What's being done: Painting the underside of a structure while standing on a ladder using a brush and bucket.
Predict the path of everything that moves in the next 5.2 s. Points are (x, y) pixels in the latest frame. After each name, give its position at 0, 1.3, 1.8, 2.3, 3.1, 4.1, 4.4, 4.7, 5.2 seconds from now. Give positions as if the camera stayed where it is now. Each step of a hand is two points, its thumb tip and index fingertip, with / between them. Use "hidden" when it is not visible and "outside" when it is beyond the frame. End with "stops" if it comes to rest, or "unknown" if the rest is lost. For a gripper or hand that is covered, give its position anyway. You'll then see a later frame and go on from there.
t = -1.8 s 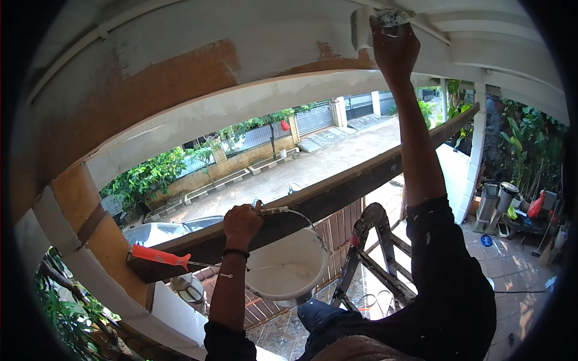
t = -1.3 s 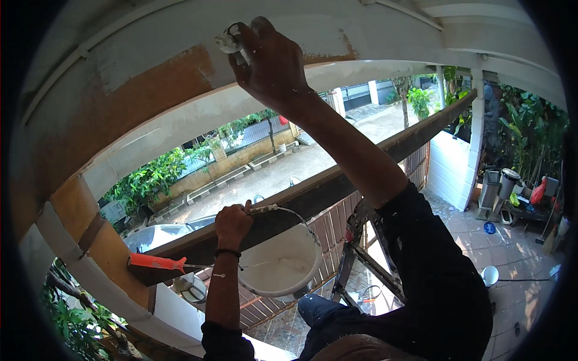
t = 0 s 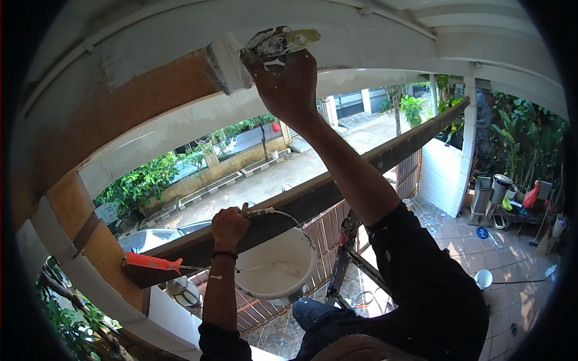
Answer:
wide paint brush: (253, 54) (307, 66) (363, 27) (76, 96) (257, 43) (335, 55) (340, 113) (272, 256) (262, 274)
right hand: (248, 61)/(257, 48) (314, 63)/(321, 60) (359, 22)/(370, 18) (84, 116)/(82, 90) (245, 54)/(248, 37) (342, 53)/(352, 46) (358, 109)/(357, 97) (276, 258)/(274, 248) (268, 276)/(263, 274)

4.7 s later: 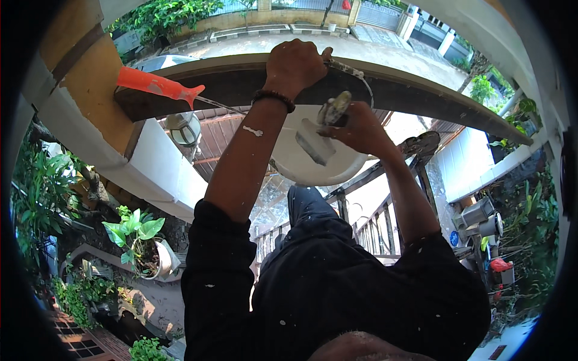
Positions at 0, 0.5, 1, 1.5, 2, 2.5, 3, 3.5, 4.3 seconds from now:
wide paint brush: (323, 128) (286, 137) (322, 124) (346, 141) (344, 143) (347, 145) (394, 132) (397, 96) (184, 6)
right hand: (327, 133)/(330, 118) (292, 143)/(287, 138) (325, 136)/(326, 125) (350, 140)/(353, 131) (344, 140)/(347, 132) (357, 144)/(352, 145) (436, 148)/(433, 136) (440, 127)/(411, 102) (232, 20)/(205, 28)

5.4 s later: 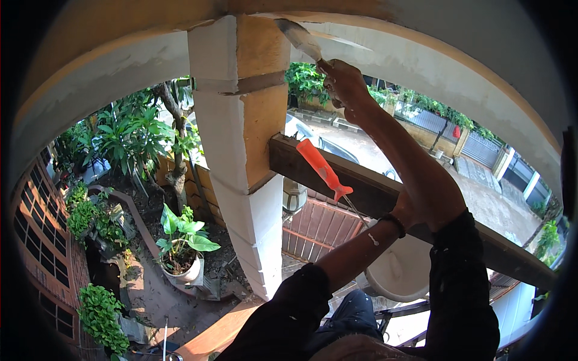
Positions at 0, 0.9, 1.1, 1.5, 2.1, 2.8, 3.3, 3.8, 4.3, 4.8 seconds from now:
wide paint brush: (312, 51) (312, 45) (345, 46) (319, 49) (322, 57) (329, 49) (322, 55) (362, 52) (356, 44) (326, 62)
left hand: (438, 202)/(437, 180) (434, 199)/(436, 183) (444, 207)/(440, 183) (444, 212)/(439, 185) (445, 206)/(440, 186) (430, 186)/(441, 188) (434, 191)/(439, 183) (440, 212)/(437, 192) (442, 205)/(437, 197) (437, 201)/(433, 184)
right hand: (325, 60)/(324, 73) (320, 55)/(317, 66) (357, 57)/(349, 66) (327, 59)/(323, 71) (333, 66)/(332, 78) (335, 59)/(333, 68) (335, 64)/(334, 76) (367, 60)/(361, 70) (366, 53)/(361, 63) (342, 74)/(339, 88)

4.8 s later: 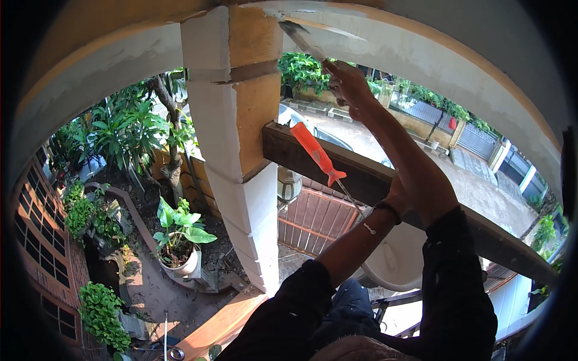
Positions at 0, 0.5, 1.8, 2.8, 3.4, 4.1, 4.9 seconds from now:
wide paint brush: (312, 50) (394, 51) (371, 266) (401, 254) (408, 265) (482, 228) (360, 37)
left hand: (428, 188)/(423, 171) (435, 192)/(421, 190) stops
right hand: (328, 61)/(326, 75) (402, 63)/(390, 70) (383, 257)/(383, 257) (418, 263)/(416, 261) (418, 273)/(422, 268) (491, 234)/(484, 236) (371, 51)/(364, 66)

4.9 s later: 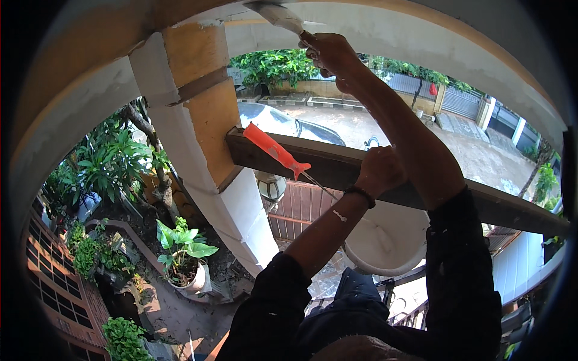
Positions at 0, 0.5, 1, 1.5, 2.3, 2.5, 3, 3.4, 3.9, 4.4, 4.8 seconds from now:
wide paint brush: (292, 23) (296, 46) (351, 40) (310, 28) (384, 39) (322, 50) (377, 63) (347, 29) (324, 44) (438, 73) (360, 38)
white paint bucket: (386, 239) (385, 236) (387, 238) (386, 237) (379, 238) (380, 238) (382, 238) (382, 239) (380, 237) (381, 238) (374, 241)
right hand: (305, 35)/(303, 52) (310, 52)/(310, 68) (359, 54)/(351, 67) (328, 37)/(318, 53) (390, 64)/(376, 73) (343, 66)/(335, 80) (387, 83)/(377, 90) (358, 41)/(350, 53) (333, 55)/(330, 69) (436, 90)/(424, 94) (348, 51)/(337, 60)

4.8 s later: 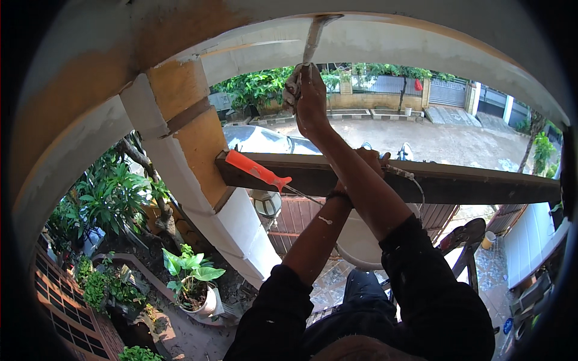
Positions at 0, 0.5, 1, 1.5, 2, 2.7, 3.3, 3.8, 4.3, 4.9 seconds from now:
wide paint brush: (310, 50) (315, 42) (390, 56) (262, 60) (389, 53) (268, 62) (392, 66) (403, 55) (426, 201) (359, 250)
white paint bucket: (363, 240) (372, 234) (365, 236) (366, 238) (369, 235) (367, 235) (373, 234) (378, 237) (372, 233) (375, 238)
left hand: (380, 153)/(373, 164) (381, 159)/(366, 162) (376, 161)/(366, 161) (386, 156)/(372, 168) (378, 164)/(370, 164) (374, 164)/(366, 159) (382, 156)/(367, 164) stops
right hand: (301, 64)/(291, 75) (327, 58)/(322, 71) (383, 73)/(368, 82) (275, 82)/(277, 94) (392, 84)/(378, 92) (283, 76)/(286, 85) (392, 83)/(384, 91) (408, 76)/(398, 82) (450, 208)/(456, 197) (365, 238)/(367, 237)

